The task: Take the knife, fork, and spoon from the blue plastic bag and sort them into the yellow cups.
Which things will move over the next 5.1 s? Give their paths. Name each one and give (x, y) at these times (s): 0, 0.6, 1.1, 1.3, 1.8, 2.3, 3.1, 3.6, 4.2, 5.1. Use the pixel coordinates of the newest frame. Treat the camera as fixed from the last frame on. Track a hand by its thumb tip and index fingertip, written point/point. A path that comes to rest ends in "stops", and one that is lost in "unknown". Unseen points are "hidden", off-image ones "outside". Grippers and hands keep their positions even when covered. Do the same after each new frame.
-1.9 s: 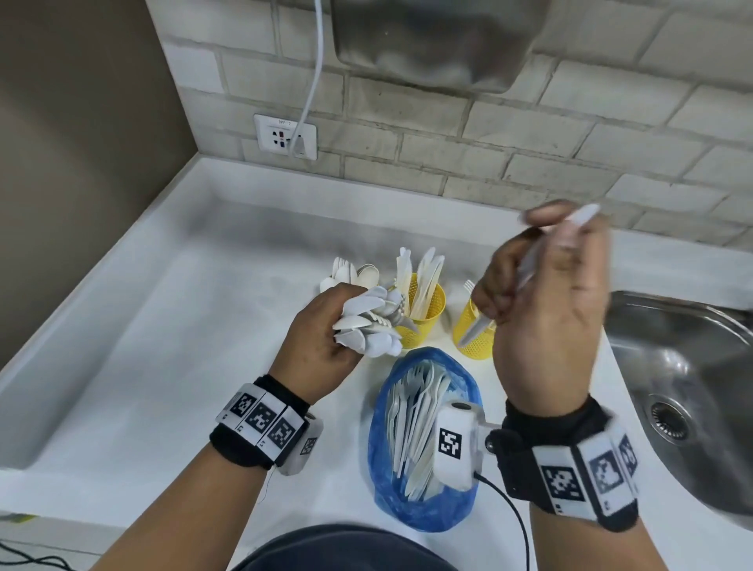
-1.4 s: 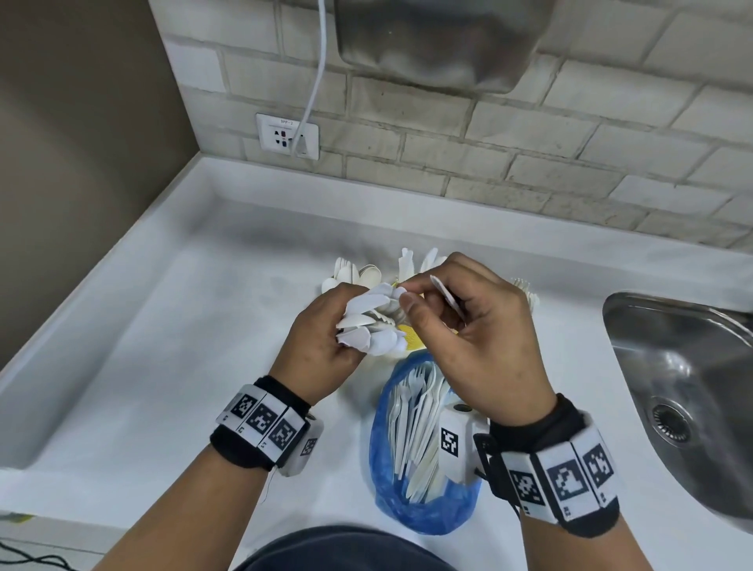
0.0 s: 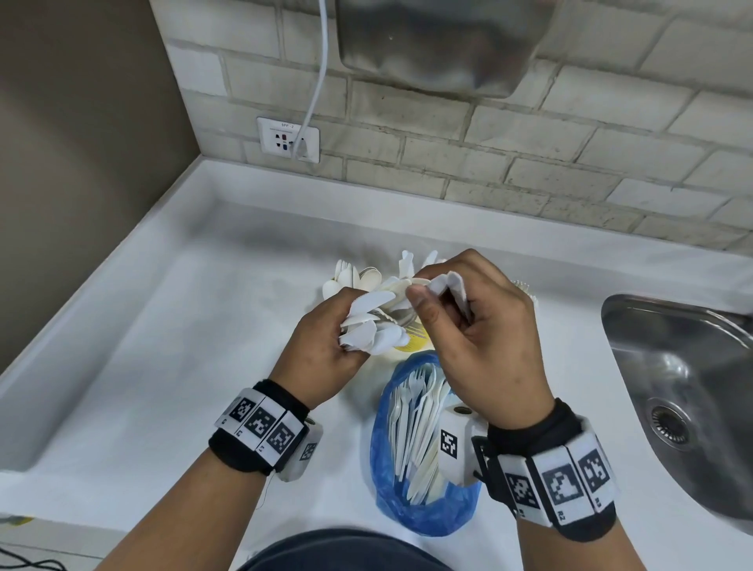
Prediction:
bunch of mixed white plastic cutlery: (371, 323) (371, 322) (374, 324) (374, 323) (379, 324) (371, 315) (374, 316) (389, 316) (393, 323) (395, 330)
bunch of white plastic knives: (453, 292) (470, 286) (472, 278) (521, 266) (533, 296) (583, 289) (487, 311) (495, 263) (488, 272) (572, 244)
left hand: (375, 334)/(388, 300) (375, 331)/(389, 298) (378, 337)/(389, 306) (379, 334)/(383, 302) (386, 339)/(391, 306) (389, 350)/(396, 354) (399, 347)/(418, 333) (398, 350)/(407, 346) (404, 353)/(409, 331) (382, 342)/(393, 316)
right hand: (416, 282)/(417, 304) (435, 272)/(440, 299) (452, 268)/(438, 274) (531, 239)/(491, 255) (565, 265)/(556, 265) (562, 242)/(544, 305) (429, 285)/(432, 336) (432, 271)/(428, 268) (429, 279)/(431, 279) (529, 226)/(492, 246)

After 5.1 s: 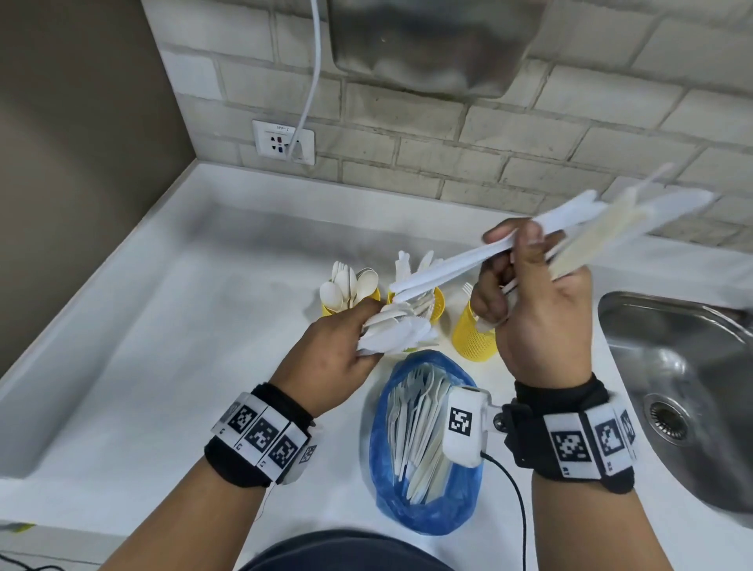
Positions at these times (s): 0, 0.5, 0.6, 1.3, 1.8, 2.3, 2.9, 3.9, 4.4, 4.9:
bunch of mixed white plastic cutlery: (392, 330) (378, 320) (381, 319) (379, 311) (390, 319) (387, 322) (383, 317) (385, 315) (380, 320) (366, 335)
bunch of white plastic knives: (565, 241) (561, 268) (561, 272) (478, 254) (477, 256) (531, 246) (526, 255) (522, 243) (475, 257) (445, 274)
left hand: (379, 342)/(390, 316) (387, 341)/(394, 349) (393, 346)/(406, 357) (401, 335)/(394, 351) (411, 352)/(401, 360) (419, 358)/(413, 350) (413, 353)/(406, 349) (402, 339)/(402, 322) (405, 351)/(400, 347) (395, 370)/(394, 357)
right hand: (522, 225)/(486, 245) (564, 234)/(547, 246) (563, 234)/(544, 246) (422, 275)/(416, 259) (422, 272)/(423, 268) (470, 254)/(473, 261) (492, 245)/(468, 264) (456, 248)/(455, 258) (419, 283)/(426, 279) (395, 310)/(415, 306)

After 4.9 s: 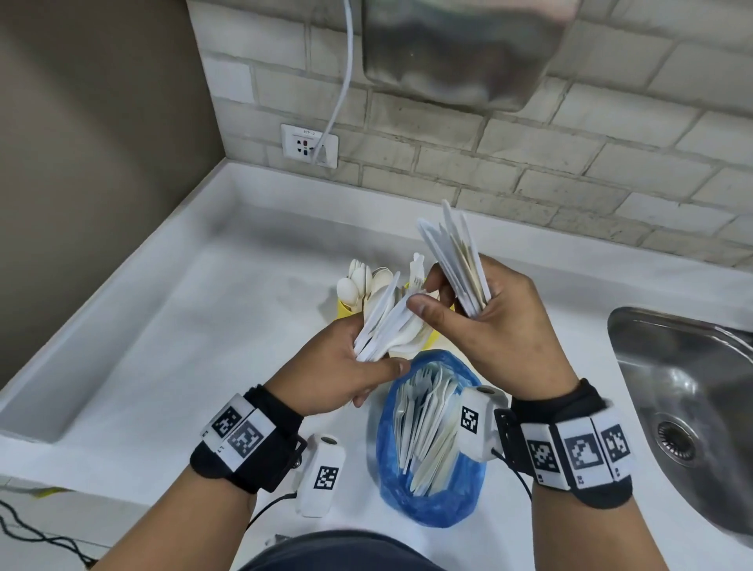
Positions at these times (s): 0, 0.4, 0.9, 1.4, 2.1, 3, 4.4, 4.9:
bunch of mixed white plastic cutlery: (382, 325) (367, 326) (364, 335) (344, 327) (344, 320) (333, 315) (328, 333) (343, 351)
bunch of white plastic knives: (461, 268) (449, 274) (472, 271) (446, 263) (461, 266) (499, 307) (434, 290) (523, 285)
left hand: (407, 360)/(408, 346) (393, 366)/(386, 348) (390, 374)/(386, 337) (370, 361)/(359, 317) (372, 354)/(366, 311) (360, 334)/(343, 362) (354, 312)/(378, 335) (376, 346)/(379, 366)
right hand: (412, 300)/(431, 296) (403, 308)/(423, 309) (421, 307)/(436, 316) (410, 294)/(407, 305) (407, 284)/(416, 310) (493, 283)/(486, 277) (379, 272)/(388, 275) (467, 234)/(458, 259)

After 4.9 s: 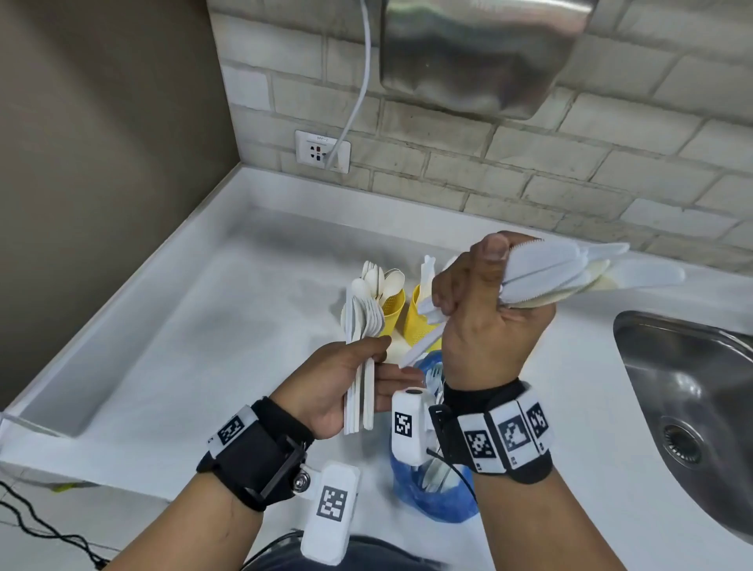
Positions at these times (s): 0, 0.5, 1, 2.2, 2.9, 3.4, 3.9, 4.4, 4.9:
bunch of mixed white plastic cutlery: (360, 347) (358, 338) (353, 328) (377, 308) (378, 320) (375, 320) (407, 324) (438, 357) (468, 356)
bunch of white plastic knives: (541, 279) (464, 290) (470, 265) (490, 270) (540, 303) (581, 330) (682, 321) (704, 336) (705, 353)
left hand: (392, 343)/(395, 362) (389, 320)/(407, 341) (383, 315)/(399, 326) (376, 331)/(366, 318) (382, 335)/(386, 321) (409, 323)/(424, 329) (434, 317)/(447, 329) (468, 341)/(478, 347) (494, 336)/(507, 340)
right hand: (488, 232)/(479, 256) (409, 283)/(411, 303) (421, 268)/(421, 311) (414, 289)/(429, 304) (503, 261)/(498, 271) (550, 268)/(532, 300) (579, 279)/(579, 280) (511, 309)/(511, 322) (543, 328)/(541, 346)

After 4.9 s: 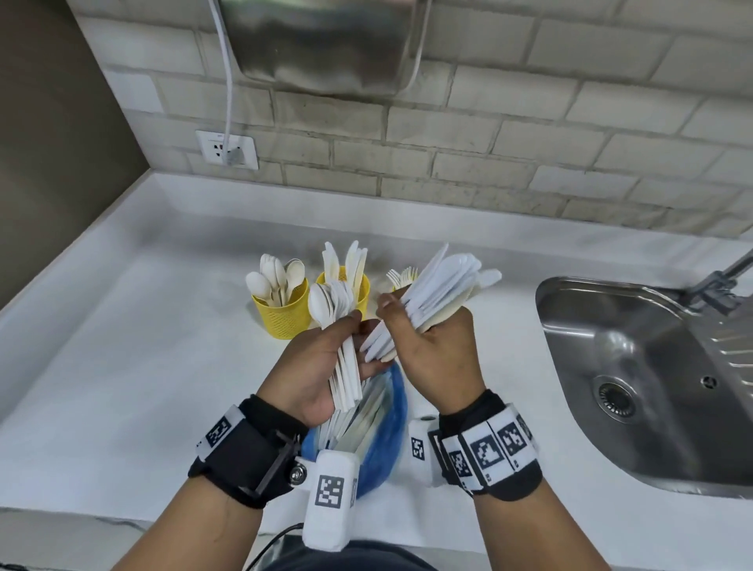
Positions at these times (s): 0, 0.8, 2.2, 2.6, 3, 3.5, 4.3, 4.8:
bunch of mixed white plastic cutlery: (340, 336) (314, 306) (318, 274) (333, 275) (342, 278) (344, 280) (355, 286) (365, 284)
bunch of white plastic knives: (429, 300) (488, 274) (348, 225) stops
bunch of white plastic forks: hidden hidden hidden (360, 271) (367, 273) (378, 272) (392, 267) (407, 266)
left hand: (361, 313)/(382, 316) (335, 288)/(348, 288) (336, 273)/(346, 281) (353, 281)/(363, 276) (363, 281)/(368, 287) (369, 286)/(360, 266) (373, 297)/(363, 268) (382, 298)/(368, 269)
right hand: (389, 298)/(388, 317) (444, 275)/(435, 290) (367, 245)/(356, 240) (355, 273)/(359, 259) (366, 274)/(362, 254) (387, 250)/(372, 243) (379, 262)/(367, 260) (406, 247)/(387, 239)

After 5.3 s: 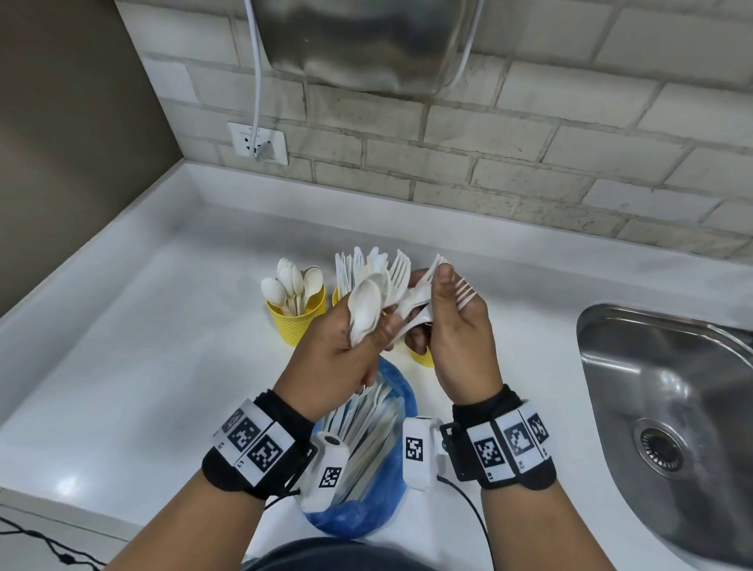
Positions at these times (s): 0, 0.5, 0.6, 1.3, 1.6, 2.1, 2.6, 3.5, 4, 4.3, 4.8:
bunch of mixed white plastic cutlery: (368, 310) (356, 303) (357, 303) (381, 313) (386, 317) (384, 313) (377, 309) (384, 312) (390, 313) (381, 309) (389, 310)
bunch of white plastic forks: (431, 304) (510, 307) (495, 329) (426, 307) (427, 302) (429, 295) (494, 292) (445, 292) (446, 293) (503, 291) (459, 305)
left hand: (398, 318)/(398, 312) (374, 304)/(377, 305) (375, 304)/(380, 308) (398, 317)/(413, 305) (400, 324)/(413, 330) (407, 320)/(420, 305) (395, 319)/(401, 334) (408, 325)/(404, 353) (414, 326)/(425, 342) (399, 315)/(415, 334) (409, 317)/(414, 337)
right hand: (448, 264)/(405, 286) (525, 257)/(496, 272) (506, 269)/(498, 284) (446, 267)/(406, 283) (465, 264)/(404, 307) (431, 279)/(401, 290) (501, 266)/(478, 278) (419, 279)/(397, 294) (437, 272)/(412, 294) (511, 260)/(491, 274) (420, 295)/(419, 298)

